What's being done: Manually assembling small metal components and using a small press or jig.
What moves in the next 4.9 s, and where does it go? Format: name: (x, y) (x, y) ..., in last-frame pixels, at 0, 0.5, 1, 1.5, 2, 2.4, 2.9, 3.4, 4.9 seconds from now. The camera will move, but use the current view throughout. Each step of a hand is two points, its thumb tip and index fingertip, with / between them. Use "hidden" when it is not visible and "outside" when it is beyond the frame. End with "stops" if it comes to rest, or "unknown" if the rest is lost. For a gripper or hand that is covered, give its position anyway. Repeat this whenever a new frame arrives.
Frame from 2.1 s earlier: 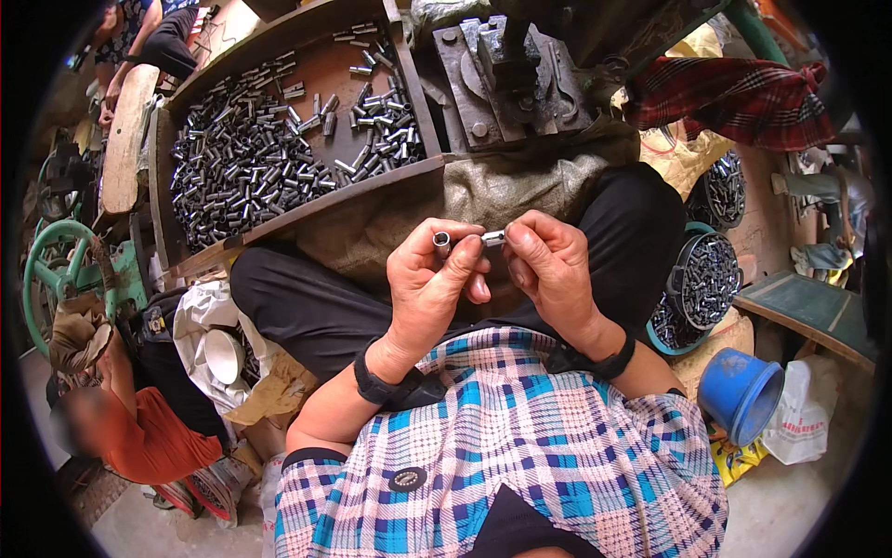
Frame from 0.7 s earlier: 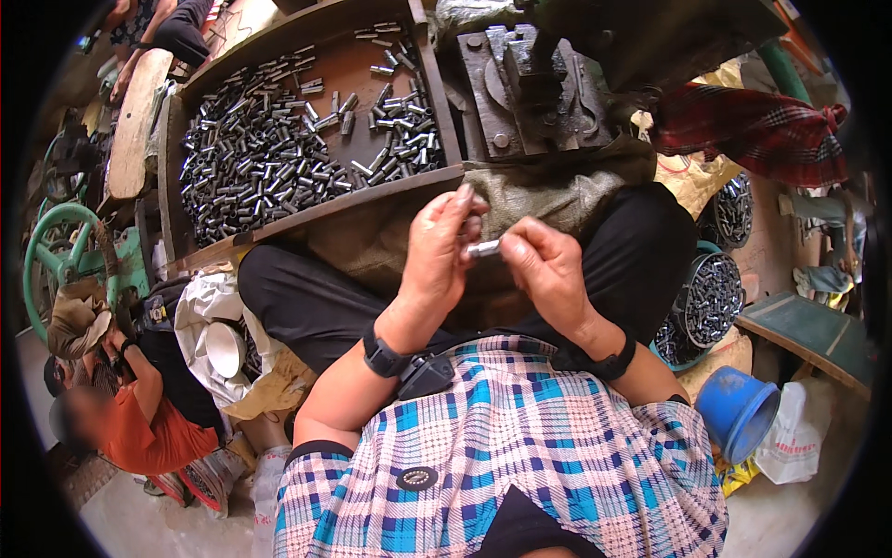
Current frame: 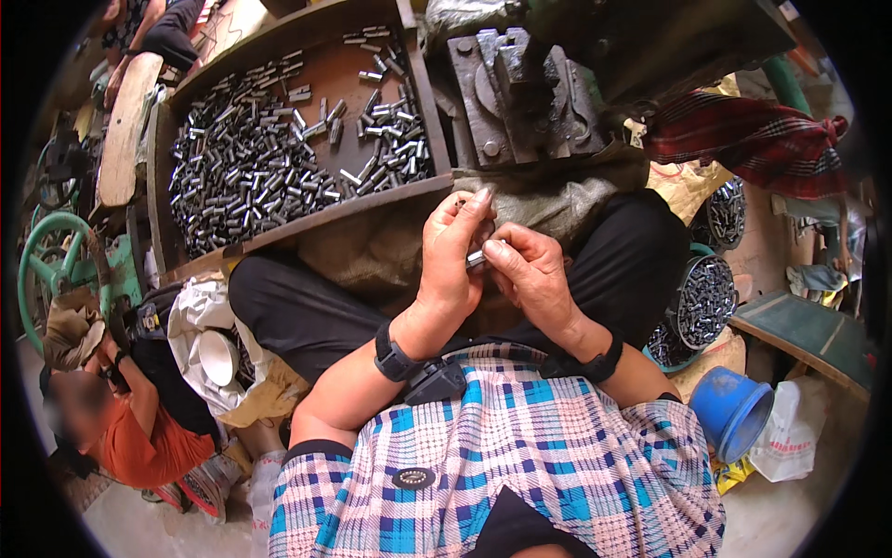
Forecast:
red plaid cloth: (753, 139) (753, 139) (753, 139) (753, 139) (753, 139) (753, 139) (789, 159) (818, 122) hidden
dark metal sleeve: hidden (451, 190) (468, 176) (464, 181) (469, 181) (439, 108) (448, 76) (459, 78) (489, 86)
shiny metal pin: (475, 258) (570, 142) (535, 158) (522, 156) (511, 202) (483, 112) (479, 78) (491, 85) hidden
left hand: (481, 193)/(479, 213) (469, 183)/(471, 193) (495, 178)/(497, 178) (485, 182)/(489, 181) (499, 186)/(504, 181) (469, 114)/(470, 109) (468, 79)/(468, 79) (478, 82)/(480, 84) (484, 81)/(492, 75)
right hand: (490, 248)/(489, 265) (573, 139)/(578, 148) (554, 149)/(558, 172) (534, 142)/(536, 168) (518, 179)/(518, 198) (825, 217)/(828, 194) (833, 179)/(834, 158) unknown

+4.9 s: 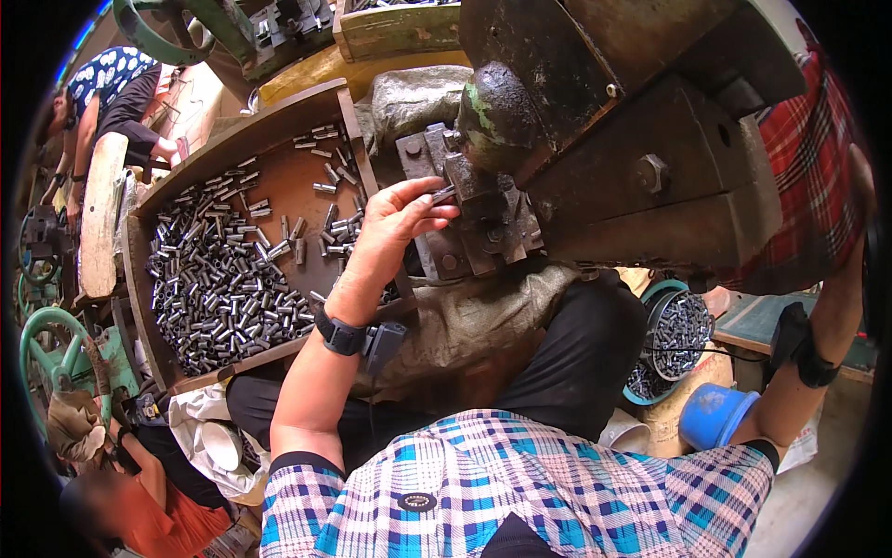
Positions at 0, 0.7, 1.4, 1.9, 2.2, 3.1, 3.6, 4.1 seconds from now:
press handwheel with green spokes: hidden (795, 169) outside stops
red plaid cloth: hidden (789, 229) (699, 278) stops
left hand: (435, 194)/(442, 180) (435, 198)/(434, 192) (314, 297)/(311, 279) (323, 300)/(312, 292) (329, 295)/(317, 288) (328, 289)/(321, 283) (298, 265)/(300, 260) (290, 262)/(295, 253)

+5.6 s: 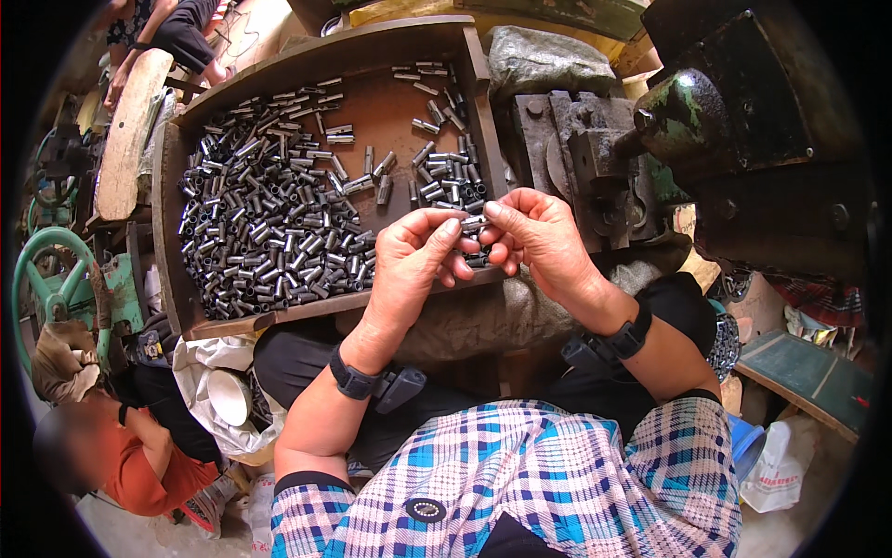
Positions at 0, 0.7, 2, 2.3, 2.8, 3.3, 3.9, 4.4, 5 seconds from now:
left hand: (454, 223)/(464, 217) (458, 230)/(466, 217) (475, 266)/(479, 229) (384, 209)/(389, 198) (425, 257)/(418, 246) (418, 238)/(408, 230) (449, 220)/(456, 217) (451, 218)/(457, 215) (460, 224)/(465, 226)
right hand: (497, 206)/(494, 217) (497, 216)/(494, 221) (474, 244)/(483, 251) (440, 147)/(433, 140) (453, 197)/(460, 182) (474, 234)/(463, 215) (493, 202)/(495, 215) (495, 204)/(496, 221) (488, 218)/(490, 236)

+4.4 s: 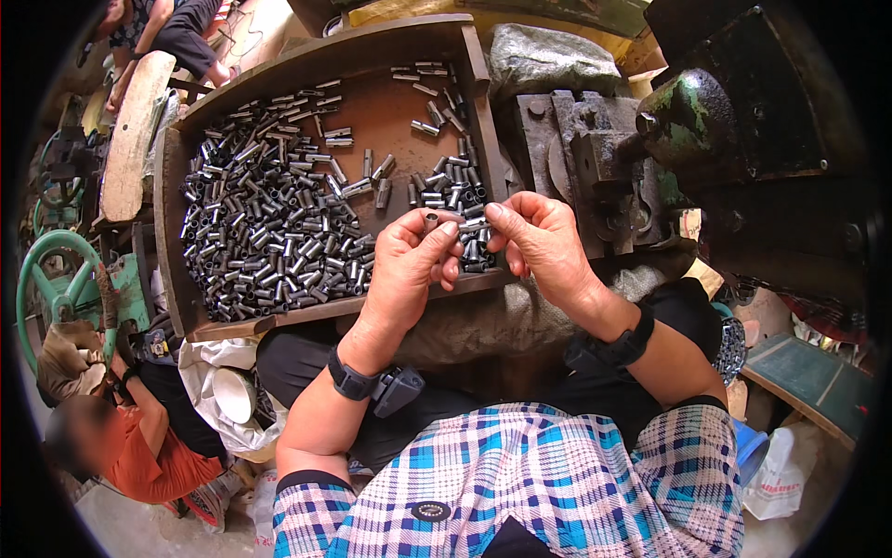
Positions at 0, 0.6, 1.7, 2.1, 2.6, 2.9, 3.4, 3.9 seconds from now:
red plaid cloth: (811, 310) (811, 310) (811, 310) (811, 310) (848, 299) (859, 287) hidden (865, 287)
dark metal sleeve: (431, 220) (434, 226) (423, 212) (508, 193) (520, 141) (525, 148) (554, 148) (528, 164)
shiny metal pin: (472, 223) (473, 226) (465, 216) (551, 206) (553, 150) (566, 163) (579, 164) (551, 175)
left hand: (448, 223)/(455, 220) (457, 230)/(463, 231) (447, 218)/(451, 215) (534, 205)/(531, 196) (539, 150)/(537, 147) (549, 159)/(550, 157) (569, 163)/(568, 157) (545, 171)/(539, 161)
right hand: (493, 209)/(494, 226) (485, 223)/(488, 241) (500, 221)/(516, 214) unknown

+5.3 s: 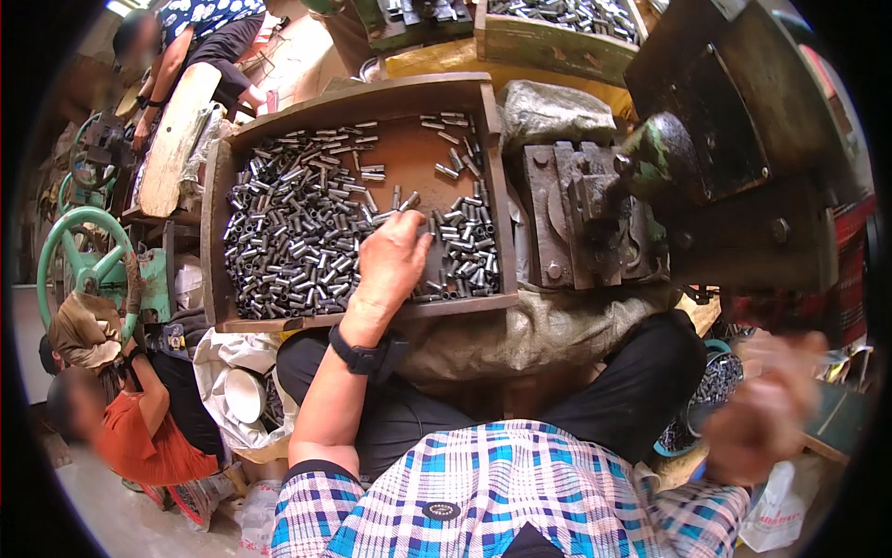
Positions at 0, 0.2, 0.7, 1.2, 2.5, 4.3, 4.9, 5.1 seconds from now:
shiny metal pin: hidden hidden hidden (480, 259) (492, 319) (497, 343) hidden hidden
left hand: (425, 243)/(417, 229) (438, 237)/(424, 228) (431, 234)/(428, 226) (453, 254)/(458, 253) (472, 317)/(480, 309) (482, 343)/(490, 337) (470, 307)/(469, 289) (376, 235)/(383, 224)
right hand: (705, 363)/(718, 343) (491, 234)/(481, 218) (463, 187)/(461, 178) (487, 275)/(491, 267) (515, 310)/(502, 328) (514, 342)/(508, 350) (467, 291)/(479, 312) (423, 210)/(431, 206)

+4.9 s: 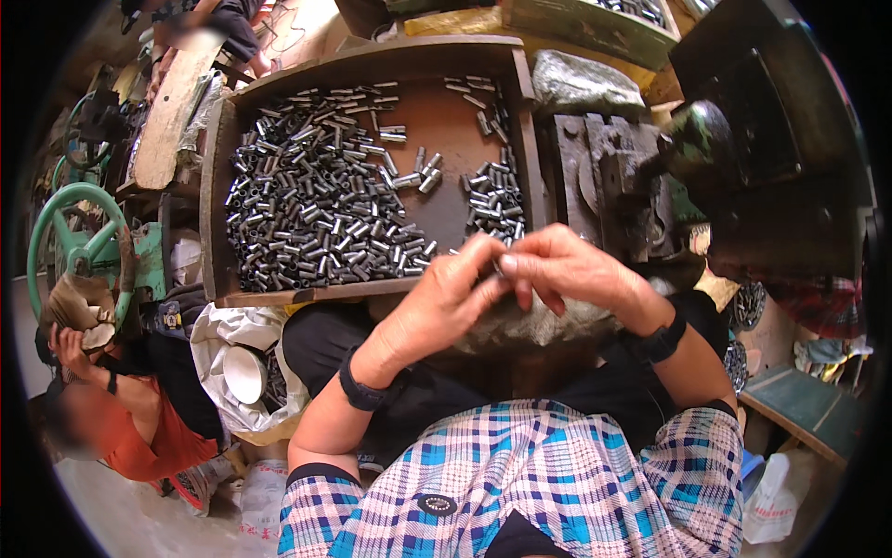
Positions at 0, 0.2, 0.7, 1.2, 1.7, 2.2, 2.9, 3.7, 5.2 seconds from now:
shiny metal pin: hidden hidden hidden (515, 231) (518, 226) (521, 227) (520, 229) (517, 225) (580, 205)
dark metal sleeve: hidden hidden hidden hidden hidden hidden (486, 219) (494, 215) (553, 196)
left hand: (502, 276)/(501, 256) (400, 195)/(407, 183) (429, 227)/(423, 213) (470, 246)/(455, 233) (467, 252)/(461, 238) (465, 251)/(447, 242) (497, 225)/(497, 224) (496, 222)/(499, 218) (568, 204)/(564, 200)
right hand: (503, 257)/(511, 281) (451, 170)/(458, 167) (457, 179)/(459, 168) (525, 241)/(518, 227) (521, 235)/(527, 225) (525, 234)/(526, 224) (533, 223)/(531, 223) (539, 213)/(534, 217) (847, 345)/(864, 323)

